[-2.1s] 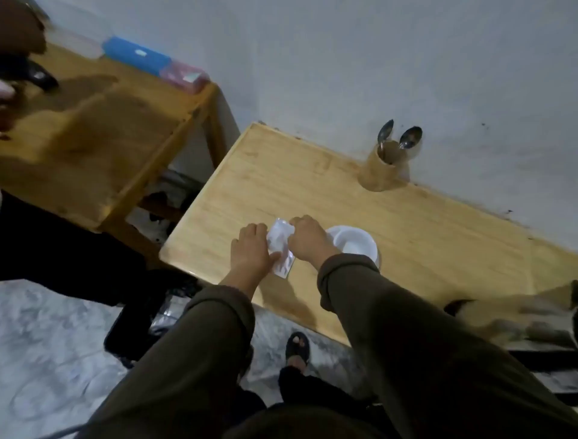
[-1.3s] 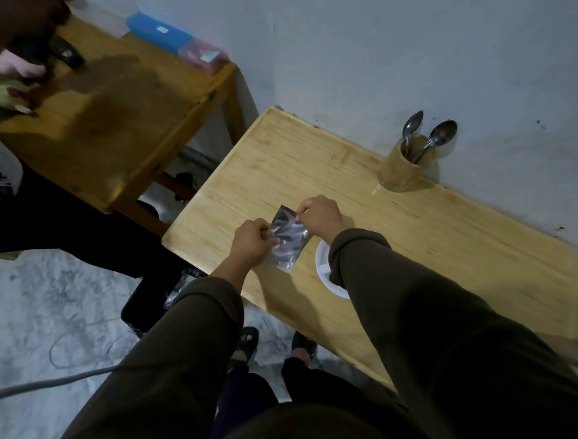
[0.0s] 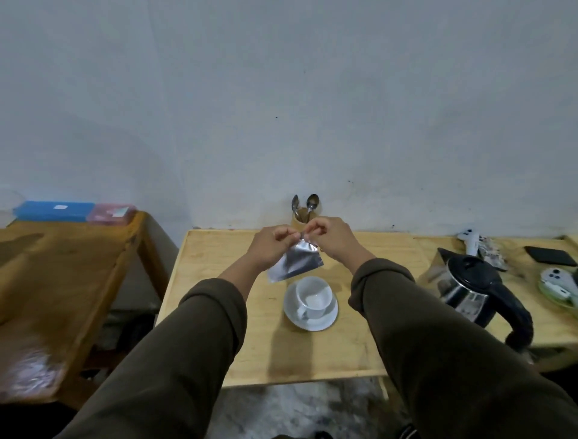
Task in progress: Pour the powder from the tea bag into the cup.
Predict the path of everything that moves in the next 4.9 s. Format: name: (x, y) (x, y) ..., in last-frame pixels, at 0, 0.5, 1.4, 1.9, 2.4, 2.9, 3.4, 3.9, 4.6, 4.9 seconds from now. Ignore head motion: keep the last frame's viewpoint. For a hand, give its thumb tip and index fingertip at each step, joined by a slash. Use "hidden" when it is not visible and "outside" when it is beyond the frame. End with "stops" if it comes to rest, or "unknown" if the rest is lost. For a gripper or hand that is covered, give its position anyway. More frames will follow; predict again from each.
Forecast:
silver foil tea sachet: (295, 260) (304, 253) (301, 259) (311, 282) (314, 291) (313, 287) (315, 278) stops
left hand: (297, 235)/(299, 240) (304, 225)/(305, 237) (295, 232)/(301, 235) (305, 260)/(309, 267) (296, 293)/(297, 294) (300, 272)/(295, 279) (302, 254)/(302, 269) (304, 254)/(307, 273) stops
right hand: (311, 236)/(303, 235) (312, 227)/(309, 226) (328, 248)/(328, 249) (336, 265)/(337, 267) (332, 288)/(323, 281) (331, 285)/(329, 287) (327, 283)/(338, 285) (323, 281)/(329, 291) (324, 281)/(329, 283) (328, 281)/(334, 283)

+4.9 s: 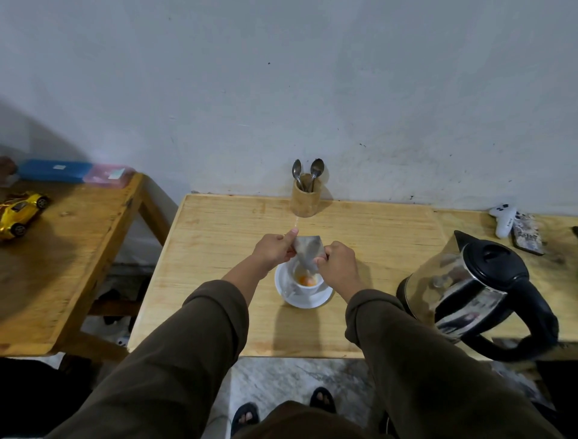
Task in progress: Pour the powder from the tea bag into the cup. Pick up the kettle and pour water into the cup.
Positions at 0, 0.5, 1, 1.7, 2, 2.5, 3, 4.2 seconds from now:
silver foil tea sachet: (308, 253) (308, 255) (309, 254) (312, 251) (305, 255) (270, 250) (253, 289) (252, 293)
steel electric kettle with black handle: (473, 293) (473, 293) (473, 293) (473, 293) (473, 293) (473, 293) (473, 293) (449, 284)
left hand: (298, 228)/(296, 250) (300, 228)/(296, 252) (304, 230)/(297, 254) (303, 230)/(304, 241) (297, 234)/(296, 249) (249, 261)/(249, 256) (232, 306)/(238, 304) (329, 326)/(294, 300)
right hand: (322, 260)/(327, 262) (314, 260)/(321, 262) (316, 258)/(324, 254) (316, 254)/(324, 262) (315, 259)/(315, 264) (280, 246)/(285, 240) (256, 300)/(258, 298) (508, 325)/(536, 296)

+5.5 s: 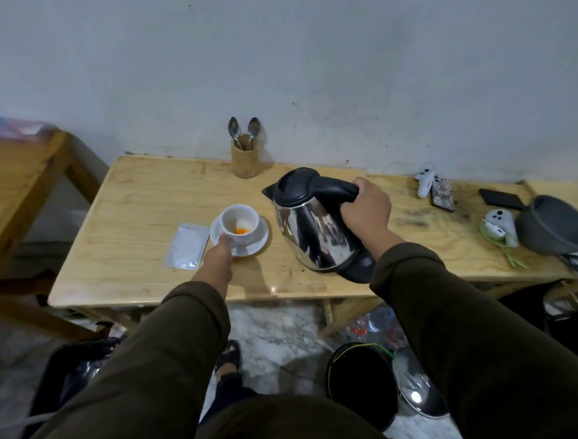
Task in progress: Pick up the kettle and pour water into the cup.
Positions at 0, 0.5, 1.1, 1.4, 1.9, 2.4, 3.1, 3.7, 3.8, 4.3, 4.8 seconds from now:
steel electric kettle with black handle: (313, 222) (303, 226) (308, 228) (308, 226) (307, 226) (308, 225) (309, 225) (315, 225) (317, 223) (362, 226) (368, 229)
left hand: (226, 229)/(226, 246) (227, 231)/(225, 246) (225, 230)/(225, 245) (226, 231)/(225, 246) (227, 231)/(225, 245) (227, 230)/(226, 243) (226, 230)/(225, 243) (224, 232)/(224, 248) (227, 233)/(226, 248) (252, 256)/(225, 251) (257, 265)/(236, 251)
right hand: (350, 204)/(347, 192) (327, 198)/(323, 191) (317, 191)/(316, 183) (317, 190)/(317, 181) (318, 189)/(317, 181) (318, 188)/(316, 179) (320, 186)/(318, 178) (341, 194)/(338, 188) (350, 198)/(348, 190) (408, 237)/(408, 225) (412, 251)/(416, 240)

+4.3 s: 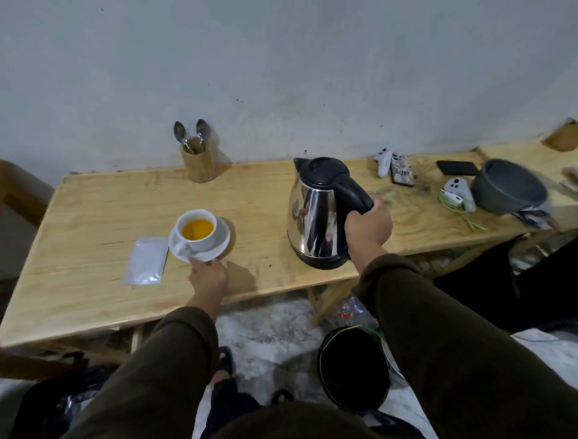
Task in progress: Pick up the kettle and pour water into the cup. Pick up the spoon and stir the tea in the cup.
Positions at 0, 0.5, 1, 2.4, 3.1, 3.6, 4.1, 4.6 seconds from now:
steel electric kettle with black handle: (322, 214) (333, 216) (335, 216) (332, 203) stops
metal spoon: (187, 145) (187, 145) (187, 145) (187, 145) (185, 145) (187, 145) (180, 114) (190, 193)
left hand: (213, 260)/(186, 259) (221, 268)/(198, 257) (219, 270)/(197, 256) (177, 270)/(181, 267) (181, 262)/(183, 263) (180, 260)/(183, 261) (191, 248)/(189, 261) (183, 236)/(190, 261)
right hand: (358, 217)/(357, 205) (366, 230)/(368, 219) (364, 234)/(368, 223) (214, 191)/(221, 184) (186, 147)/(188, 149) (186, 143)/(187, 147) (185, 116)/(182, 118) (193, 187)/(180, 188)

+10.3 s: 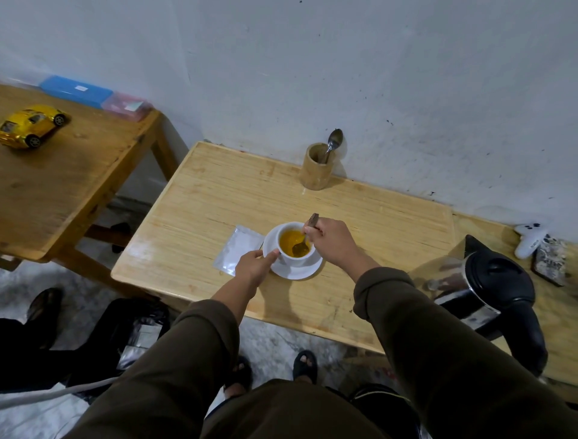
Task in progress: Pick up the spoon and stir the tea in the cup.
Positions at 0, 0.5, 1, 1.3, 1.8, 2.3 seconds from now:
metal spoon: (306, 234) (300, 241) (308, 268) (310, 284) (341, 272) (340, 275)
right hand: (307, 227)/(307, 237) (299, 237)/(301, 247) (314, 274)/(307, 269) (312, 298)/(307, 295) (337, 290)/(337, 284) (342, 290)/(336, 291)

